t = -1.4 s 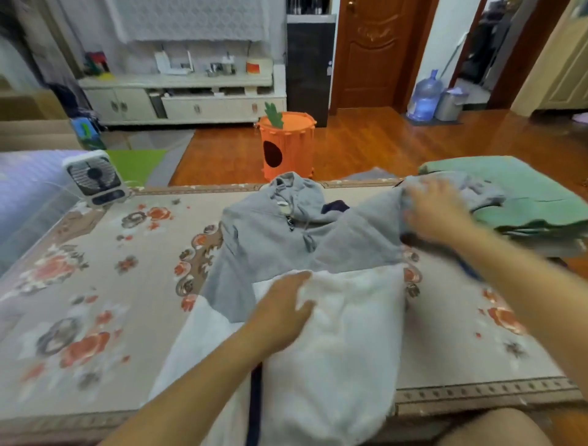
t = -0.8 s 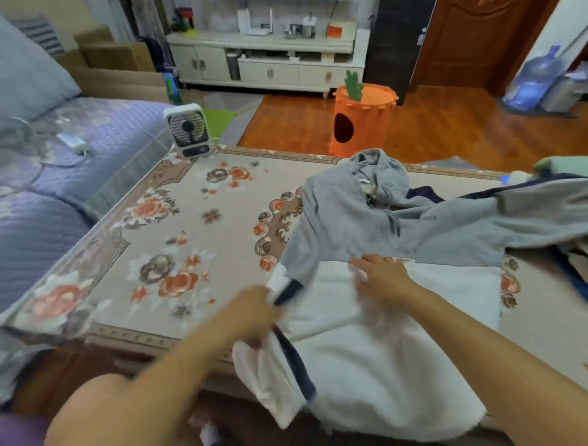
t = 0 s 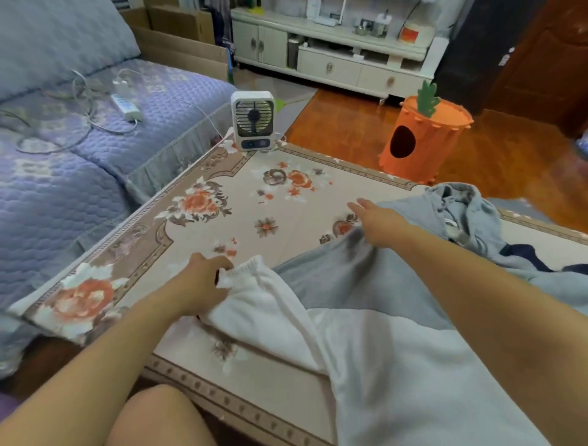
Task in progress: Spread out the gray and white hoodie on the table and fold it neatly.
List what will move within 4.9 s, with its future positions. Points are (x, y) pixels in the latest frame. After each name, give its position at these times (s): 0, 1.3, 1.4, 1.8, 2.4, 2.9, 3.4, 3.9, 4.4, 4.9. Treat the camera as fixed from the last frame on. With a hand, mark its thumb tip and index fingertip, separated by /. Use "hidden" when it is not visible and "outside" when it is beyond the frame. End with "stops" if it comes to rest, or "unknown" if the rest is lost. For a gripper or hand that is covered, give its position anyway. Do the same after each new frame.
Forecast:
gray and white hoodie: (413, 317) (381, 297) (386, 299) (397, 302) (399, 272) (414, 275) (415, 276) (408, 273) (407, 282) (433, 315)
left hand: (223, 289)/(228, 272) (290, 215)/(291, 201) (333, 215)/(328, 205) (377, 189)/(361, 177) (385, 220)/(380, 197) (447, 399)/(431, 356) (383, 330)/(372, 325) (361, 353)/(366, 328) (359, 345)/(378, 350) (378, 365)/(385, 372)
right hand: (377, 229)/(353, 204) (528, 275)/(524, 260) (545, 279)/(535, 267) (477, 229)/(488, 235) (459, 210)/(459, 192) (547, 337)/(553, 353) (513, 322)/(510, 300) (491, 290)/(492, 275) (435, 347)/(433, 334) outside

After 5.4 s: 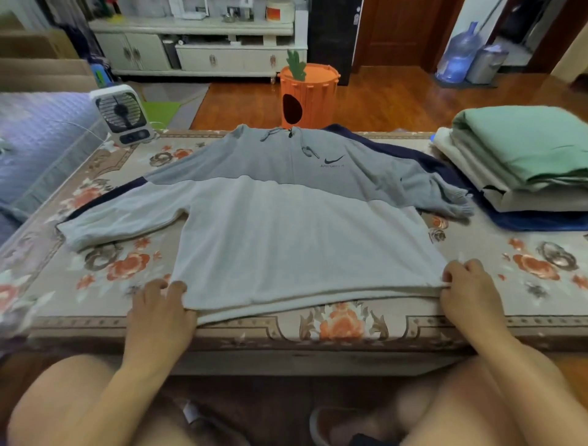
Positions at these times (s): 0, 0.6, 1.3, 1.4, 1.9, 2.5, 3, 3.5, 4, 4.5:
gray and white hoodie: (294, 211) (294, 212) (288, 218) (289, 217) (285, 216) (276, 224) (272, 205) (259, 216) (289, 220) (289, 224)
left hand: (180, 314)/(179, 293) (163, 320)/(173, 292) (203, 324)/(209, 317) (188, 321)/(194, 311) (124, 313)/(141, 306) (150, 290)/(146, 292) (73, 211)/(54, 212) (200, 193)/(194, 176) (272, 252)/(264, 236) (219, 338)/(234, 329)
right hand: (455, 286)/(449, 280) (441, 313)/(422, 296) (397, 311)/(384, 304) (404, 305)/(391, 293) (445, 316)/(412, 293) (395, 277)/(370, 277) (224, 210)/(217, 197) (220, 200)/(225, 188) (403, 260)/(407, 247) (426, 288)/(419, 255)

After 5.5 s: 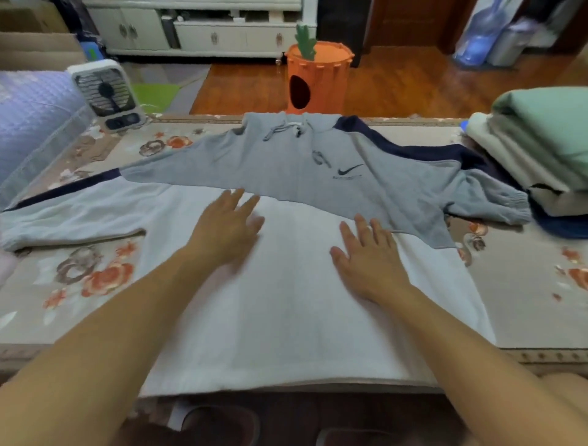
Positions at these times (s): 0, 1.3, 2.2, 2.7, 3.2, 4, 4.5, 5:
gray and white hoodie: (299, 235) (315, 213) (297, 216) (291, 214) (290, 213) (291, 198) stops
left hand: (261, 222)/(253, 206) (405, 208)/(400, 189) (369, 164)/(370, 167) (252, 148)/(246, 134) (259, 149)/(260, 132) (261, 97)/(255, 111) (271, 104)/(269, 108) (252, 146)/(256, 134)
right hand: (336, 248)/(345, 222) (585, 153)/outside (384, 154)/(382, 150) (306, 114)/(308, 112) (304, 121)/(309, 114) (318, 119)/(320, 108) (321, 122)/(319, 111) (374, 84)/(373, 82)

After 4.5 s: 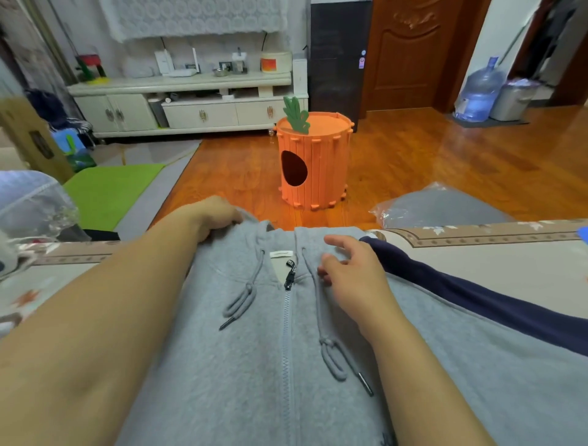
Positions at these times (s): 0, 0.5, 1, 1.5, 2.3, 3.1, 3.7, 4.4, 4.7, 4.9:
gray and white hoodie: (285, 405) outside outside outside outside outside outside outside outside outside
left hand: (241, 215)/(237, 221) (181, 342)/(189, 312) (162, 323)/(154, 348) outside/(236, 392) outside/(257, 374) (275, 442)/(261, 369) (140, 251)/(172, 259) outside (169, 383)/(183, 414) (149, 362)/(163, 326)
right hand: (328, 255)/(322, 233) (442, 201)/(444, 201) (402, 338)/(421, 365) outside/(364, 362) (291, 422)/(335, 378) (322, 439)/(337, 406) (371, 230)/(349, 227) outside (427, 357)/(428, 381) (422, 380)/(408, 346)

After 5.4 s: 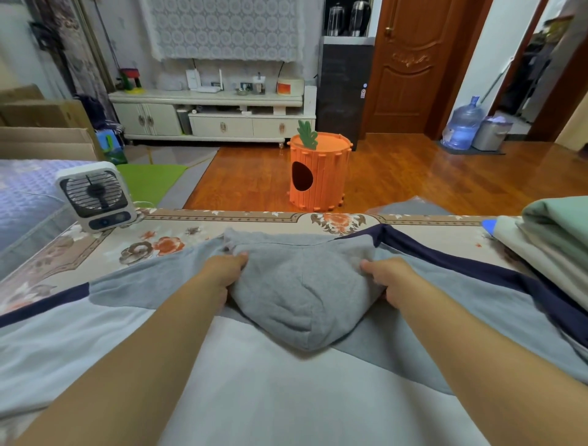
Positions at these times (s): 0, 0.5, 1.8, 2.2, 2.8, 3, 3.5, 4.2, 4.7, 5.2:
gray and white hoodie: (299, 349) (299, 348) (329, 366) (346, 378) (321, 391) (321, 391) (333, 380) (315, 368) (310, 385) (258, 387)
left hand: (250, 246)/(241, 258) (238, 238)/(236, 255) (364, 336)/(359, 307) (387, 354)/(371, 324) (350, 357)/(339, 347) (326, 359)/(332, 344) (400, 381)/(393, 343) (357, 357)/(365, 341) (358, 372)/(336, 338) outside
right hand: (358, 260)/(377, 266) (362, 251)/(382, 256) outside outside (476, 384)/(445, 325) (508, 363)/(489, 340) (434, 288)/(409, 264) (394, 267)/(385, 258) (367, 319)/(366, 287) (135, 380)/(153, 332)

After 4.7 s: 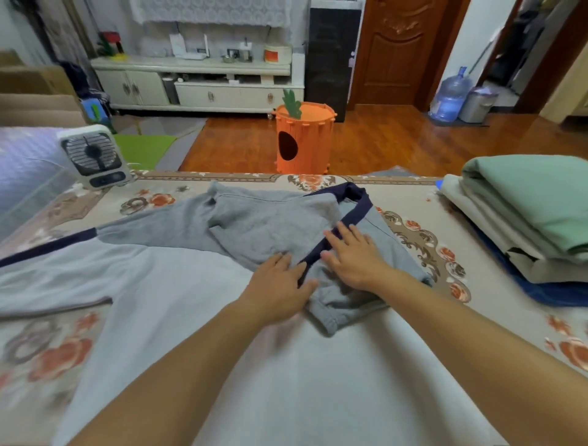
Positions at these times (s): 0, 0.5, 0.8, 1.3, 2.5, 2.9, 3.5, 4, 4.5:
gray and white hoodie: (276, 294) (236, 294) (236, 288) (222, 290) (262, 311) (271, 308) (276, 305) (268, 309) (280, 275)
left hand: (308, 279)/(297, 262) outside outside (61, 202)/(56, 201) (195, 268)/(201, 246) (249, 302)/(246, 273) (101, 352)/(93, 354) (108, 346)/(99, 348) (228, 212)/(220, 198)
right hand: (321, 248)/(324, 227) (143, 286)/(154, 258) (142, 295)/(148, 271) (154, 238)/(159, 241) (255, 256)/(258, 241) (275, 292)/(297, 263) (242, 210)/(239, 190) (246, 201)/(258, 200) (378, 205)/(388, 198)

